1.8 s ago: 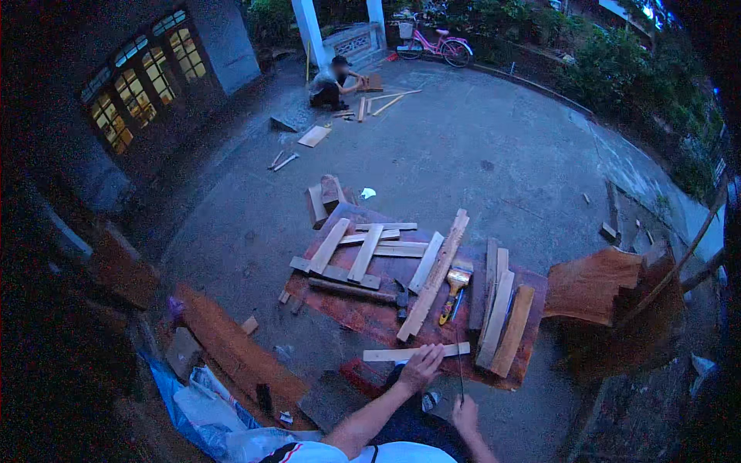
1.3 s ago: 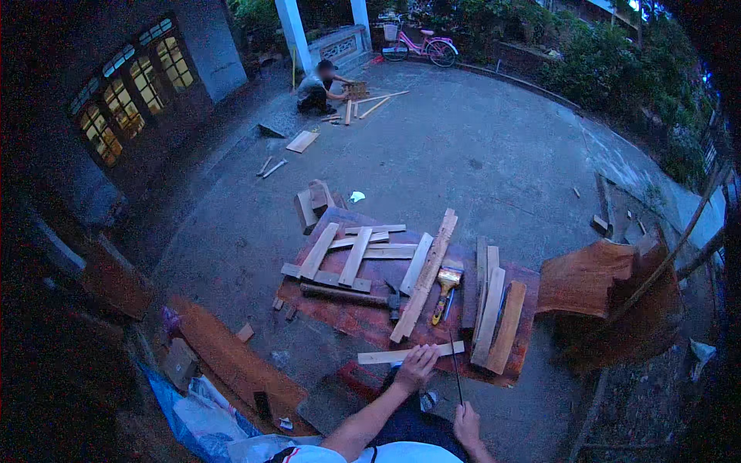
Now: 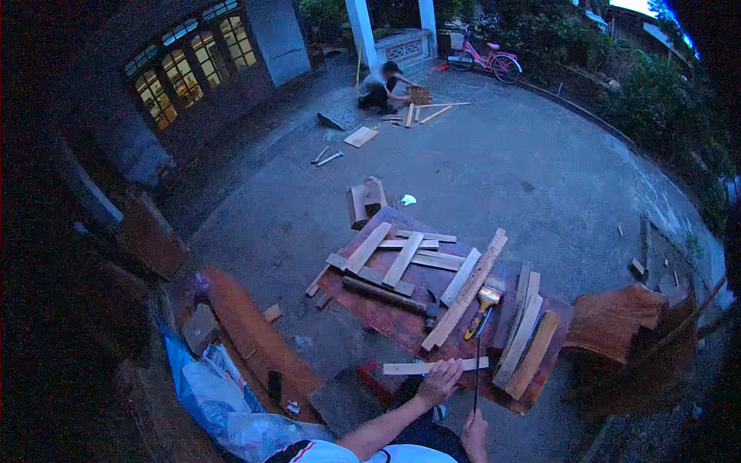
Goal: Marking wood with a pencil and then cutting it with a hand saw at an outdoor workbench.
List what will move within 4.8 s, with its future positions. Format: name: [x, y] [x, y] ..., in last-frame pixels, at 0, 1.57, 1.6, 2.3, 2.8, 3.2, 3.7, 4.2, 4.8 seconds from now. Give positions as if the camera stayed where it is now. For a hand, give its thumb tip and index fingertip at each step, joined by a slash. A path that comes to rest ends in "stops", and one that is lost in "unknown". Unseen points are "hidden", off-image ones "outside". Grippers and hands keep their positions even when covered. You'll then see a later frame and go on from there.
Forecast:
thin-bladed hand saw: [477, 376] [478, 384] [477, 387] [471, 382] [469, 375] [471, 381] [469, 382] [468, 402] [469, 400]
left hand: [455, 387]/[461, 365] [456, 385]/[463, 369] [457, 387]/[464, 370] [459, 376]/[461, 367] [441, 368]/[465, 359] stops
right hand: [471, 415]/[472, 414] [472, 419]/[472, 419] [472, 418]/[472, 418] [467, 407]/[467, 412] [463, 406]/[463, 411] [465, 406]/[465, 409] [464, 411]/[464, 414] [467, 428]/[466, 433] [465, 427]/[465, 432]

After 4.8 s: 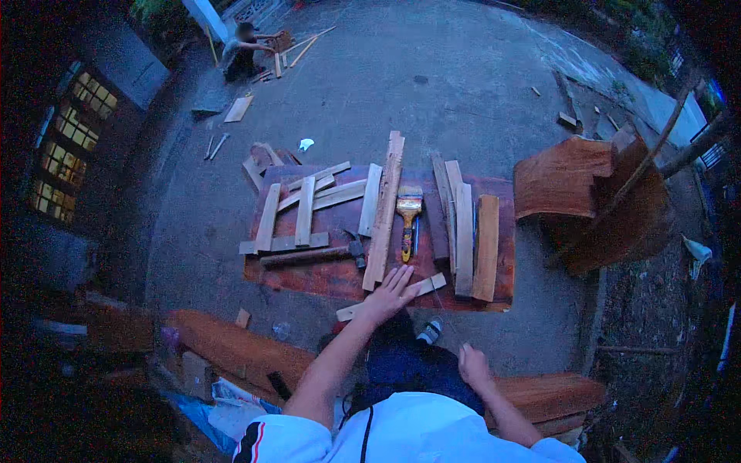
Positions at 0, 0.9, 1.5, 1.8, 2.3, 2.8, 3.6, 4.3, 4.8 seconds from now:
thin-bladed hand saw: [447, 316] [437, 299] [440, 294] [442, 298] [448, 310] [442, 296] [450, 310] [445, 305] [441, 295]
right hand: [457, 345]/[459, 348] [448, 332]/[451, 336] [450, 326]/[452, 330] [453, 332]/[455, 335] [461, 345]/[464, 347] [455, 333]/[458, 336] [464, 343]/[466, 346] [457, 342]/[460, 345] [455, 333]/[457, 337]

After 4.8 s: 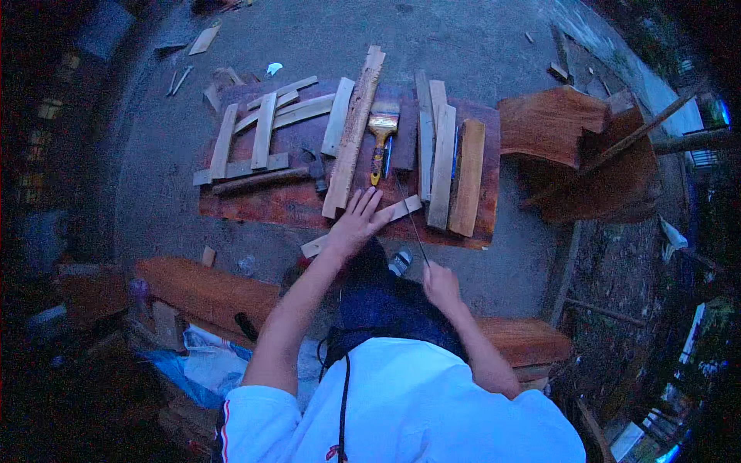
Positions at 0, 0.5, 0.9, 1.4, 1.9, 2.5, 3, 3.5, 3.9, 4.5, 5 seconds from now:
thin-bladed hand saw: [413, 227] [419, 241] [419, 244] [414, 222] [420, 242] [422, 249] [424, 243] [447, 216] [420, 218] [405, 220] [410, 226]
left hand: [371, 224]/[394, 208] [372, 226]/[392, 211] [371, 229]/[391, 214] [374, 230]/[395, 215] [372, 226]/[394, 209] [372, 227]/[391, 211] [372, 226]/[392, 208] [383, 218]/[392, 203] [383, 220]/[388, 210] [380, 244]/[384, 218] [366, 235]/[384, 217]
right hand: [428, 271]/[430, 275] [433, 281]/[435, 285] [436, 279]/[438, 283] [428, 270]/[430, 274] [436, 284]/[438, 288] [431, 282]/[432, 287] [443, 288]/[444, 292] [450, 268]/[447, 274] [437, 266]/[437, 269] [425, 267]/[425, 270] [424, 268]/[426, 271]

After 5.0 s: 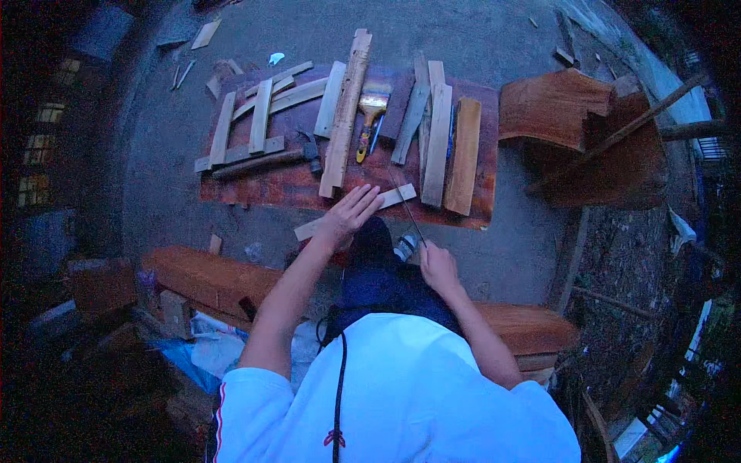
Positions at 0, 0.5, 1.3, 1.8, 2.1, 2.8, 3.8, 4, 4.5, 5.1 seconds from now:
thin-bladed hand saw: [408, 206] [418, 227] [414, 220] [411, 215] [410, 206] stops
right hand: [422, 248]/[424, 251] [434, 268]/[437, 272] [429, 261]/[431, 264] [431, 257]/[433, 259] [426, 250]/[430, 250] [428, 254]/[429, 255] [425, 248]/[426, 250] [433, 260]/[435, 263] [429, 252]/[432, 256] [430, 250]/[433, 253]

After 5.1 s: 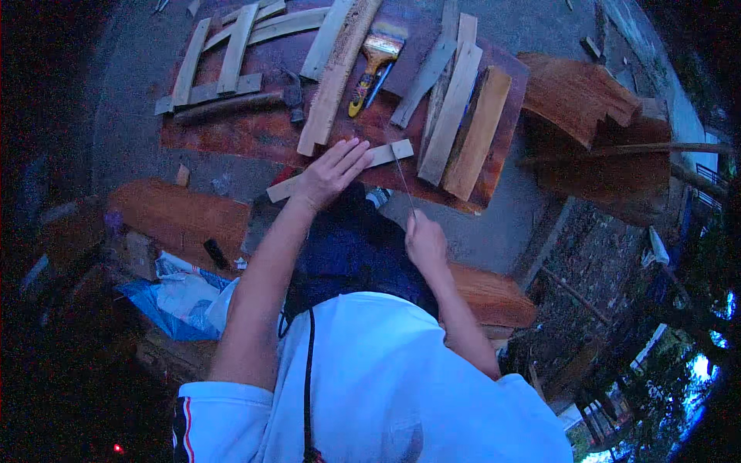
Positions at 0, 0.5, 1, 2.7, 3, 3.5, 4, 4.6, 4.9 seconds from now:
thin-bladed hand saw: [401, 172] [405, 190] [400, 177] [403, 175] [403, 178] [404, 188] [405, 181] [408, 196] [410, 195]
right hand: [414, 223]/[416, 225] [424, 239]/[426, 239] [414, 227]/[417, 224] [412, 223]/[414, 227] [419, 229]/[422, 231] [423, 234]/[424, 238] [418, 231]/[420, 233] [422, 244]/[424, 246] [429, 247]/[428, 245]

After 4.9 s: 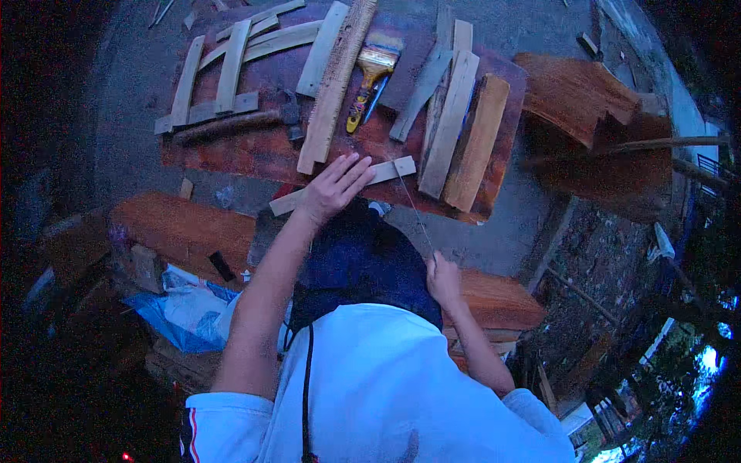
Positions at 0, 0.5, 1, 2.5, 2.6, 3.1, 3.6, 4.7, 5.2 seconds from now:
thin-bladed hand saw: [412, 205] [404, 192] [414, 206] [405, 183] [412, 204] [405, 184] [414, 204] [407, 187] [412, 199]
right hand: [432, 256]/[431, 255] [421, 238]/[423, 242] [432, 254]/[436, 254] [417, 228]/[419, 227] [428, 250]/[429, 250] [417, 231]/[420, 230] [434, 251]/[435, 254] [425, 235]/[427, 237] [433, 244]/[434, 245]

